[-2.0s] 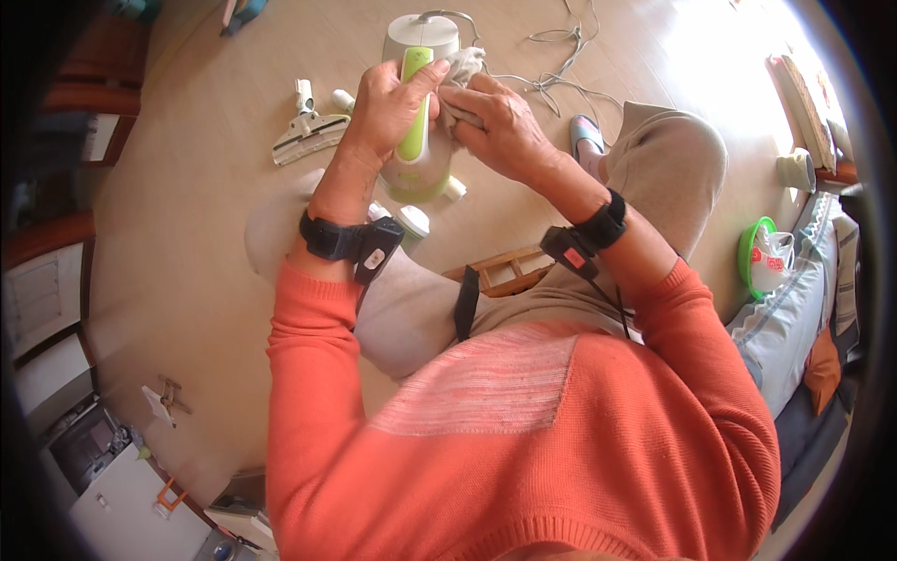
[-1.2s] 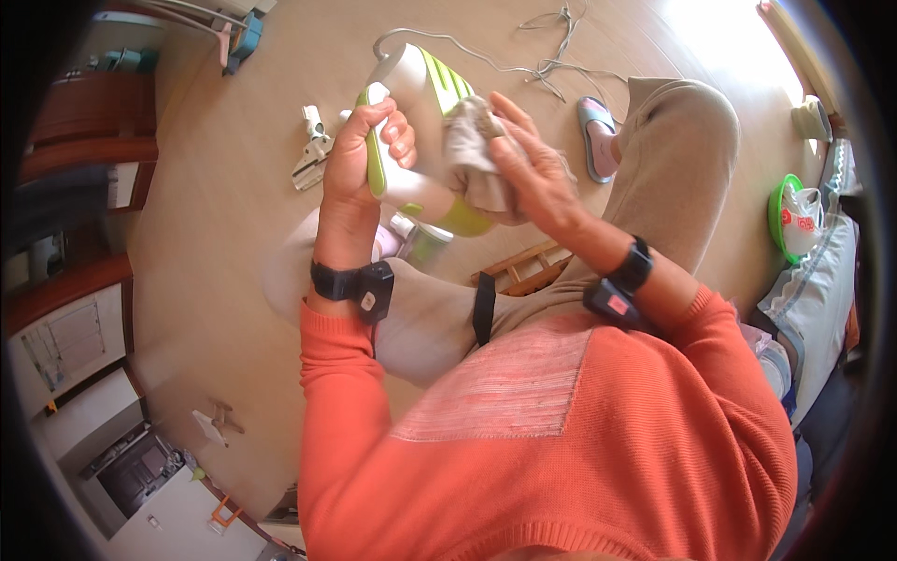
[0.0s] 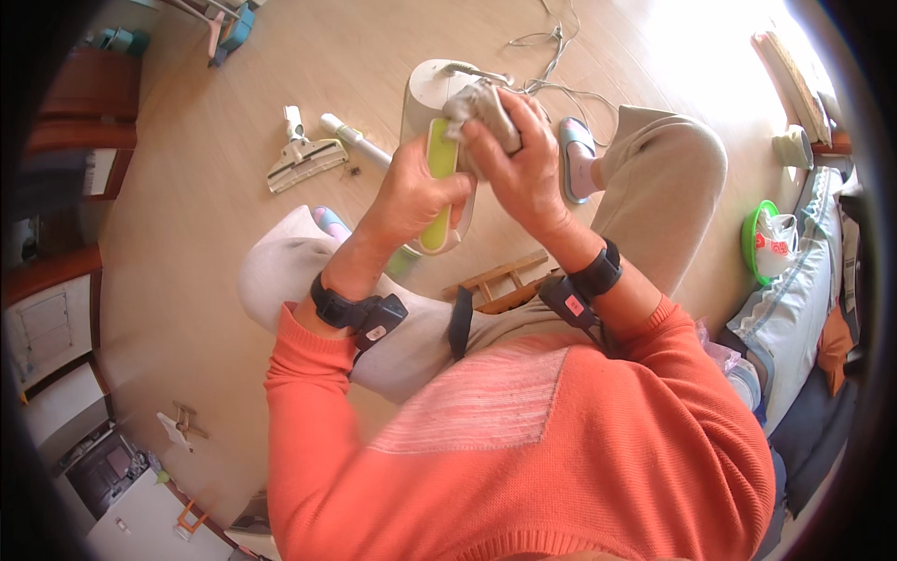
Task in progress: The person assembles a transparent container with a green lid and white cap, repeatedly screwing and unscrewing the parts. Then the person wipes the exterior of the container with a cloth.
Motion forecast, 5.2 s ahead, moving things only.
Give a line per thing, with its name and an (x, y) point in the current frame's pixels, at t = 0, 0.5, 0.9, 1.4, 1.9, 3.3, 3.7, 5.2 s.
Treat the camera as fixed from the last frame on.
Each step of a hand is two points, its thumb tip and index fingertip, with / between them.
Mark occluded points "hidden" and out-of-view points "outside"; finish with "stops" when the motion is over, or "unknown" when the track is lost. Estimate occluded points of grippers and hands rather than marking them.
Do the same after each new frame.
white and green handheld vacuum cleaner: (436, 151) (429, 158) (422, 143) (458, 156) (490, 196) (482, 170) (493, 182) (449, 134)
beige cleaning cloth: (481, 118) (484, 122) (488, 135) (597, 70) (509, 135) (531, 99) (548, 89) (459, 193)
left hand: (469, 179)/(472, 162) (468, 184)/(469, 166) (477, 183)/(473, 160) (472, 207)/(461, 193) (495, 241)/(492, 223) (478, 236)/(472, 215) (476, 255)/(476, 228) (385, 86)/(473, 104)
right hand: (473, 133)/(488, 101) (472, 122)/(484, 103) (480, 122)/(477, 117) (582, 53)/(556, 31) (522, 166)/(496, 144) (523, 110)/(508, 93) (550, 86)/(516, 87) (447, 183)/(447, 159)

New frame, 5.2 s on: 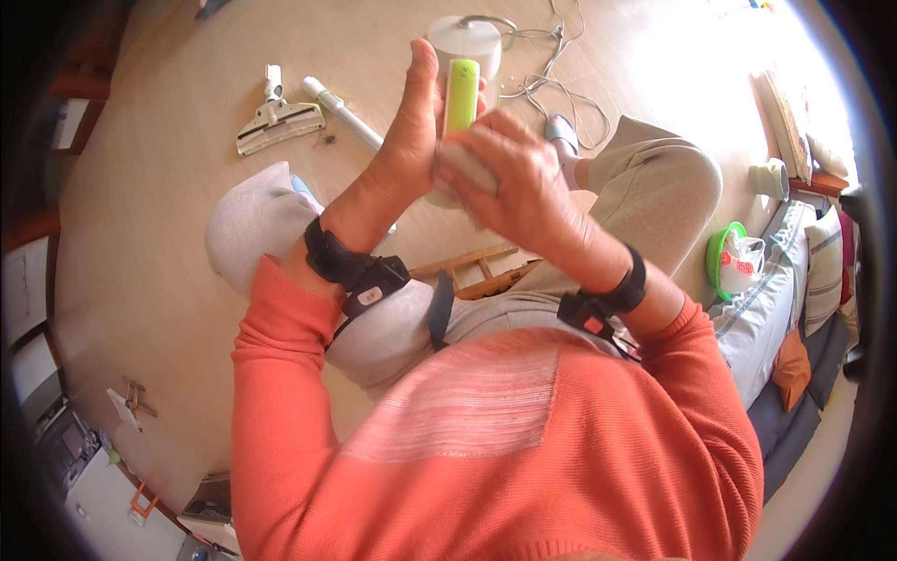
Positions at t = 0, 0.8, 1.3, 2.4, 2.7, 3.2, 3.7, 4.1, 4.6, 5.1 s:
white and green handheld vacuum cleaner: (461, 105) (447, 110) (442, 125) (472, 133) (450, 133) (455, 146) (419, 109) (273, 243) (310, 357) (317, 348)
beige cleaning cloth: (465, 168) (501, 222) (470, 71) (509, 57) (487, 114) (474, 78) (682, 105) (516, 170) (416, 330) (416, 309)
left hand: (406, 43)/(490, 81) (377, 15)/(431, 36) (398, 35)/(441, 76) (407, 55)/(441, 100) (404, 63)/(435, 106) (431, 60)/(454, 105) (451, 183)/(432, 164) (270, 298)/(269, 312) (358, 390)/(348, 390) (241, 338)/(191, 259)
right hand: (454, 155)/(457, 131) (489, 207)/(489, 178) (461, 93)/(461, 68) (502, 41)/(514, 32) (468, 100)/(482, 85) (470, 82)/(476, 64) (705, 77)/(694, 55) (520, 178)/(511, 114) (421, 354)/(370, 343) (426, 332)/(380, 321)

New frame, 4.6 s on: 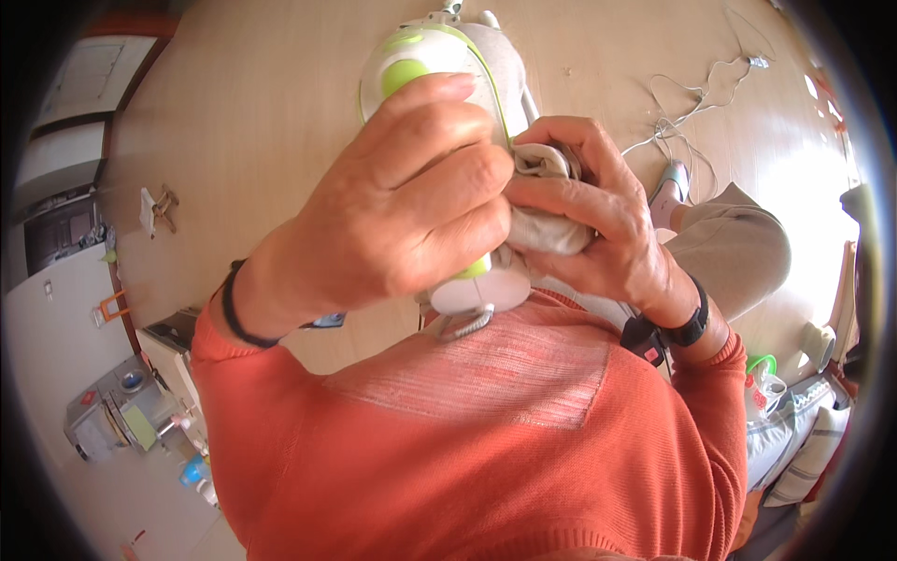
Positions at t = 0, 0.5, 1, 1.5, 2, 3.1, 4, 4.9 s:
white and green handheld vacuum cleaner: (448, 161) (441, 174) (452, 177) (449, 174) (457, 184) (473, 174) (459, 167) (446, 176)
beige cleaning cloth: (544, 203) (536, 202) (509, 128) (519, 135) (581, 106) (646, 71) hidden (223, 216)
left hand: (464, 223)/(465, 208) (394, 110)/(385, 36) (382, 76)/(425, 60) (390, 84)/(432, 66) (393, 66)/(431, 55) (413, 60)/(450, 45) (349, 62)/(406, 19) (275, 173)/(245, 147)
right hand: (525, 236)/(506, 184) (525, 233)/(505, 190) (493, 154)/(479, 102) (509, 154)/(478, 79) (596, 83)/(598, 35) (679, 42)/outside unknown

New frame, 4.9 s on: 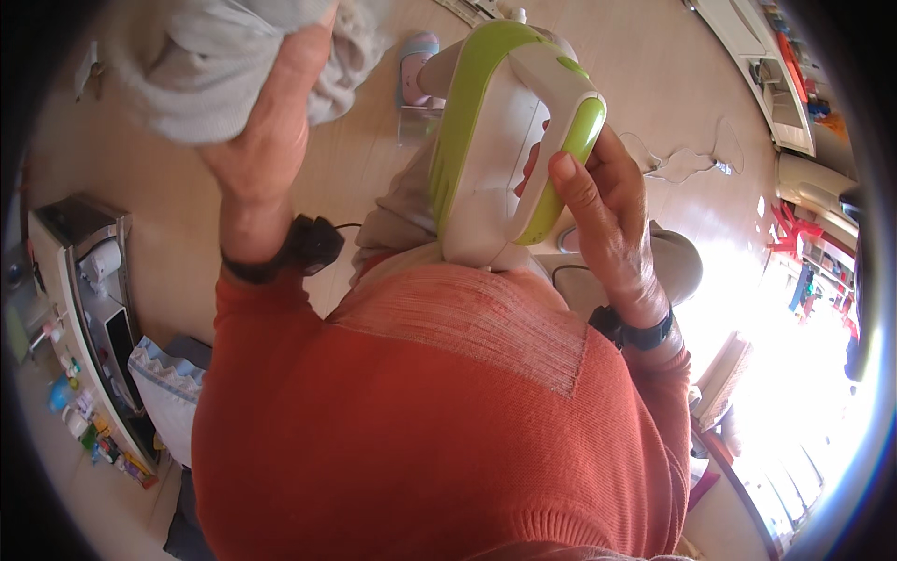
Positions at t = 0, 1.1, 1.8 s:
white and green handheld vacuum cleaner: (505, 143) (527, 141) (624, 136)
beige cleaning cloth: (238, 59) (477, 206) (393, 138)
left hand: (340, 43)/outside (419, 235)/(462, 215) (334, 119)/(370, 72)
right hand: (559, 157)/(541, 124) (583, 198)/(553, 150) (734, 216)/(671, 159)

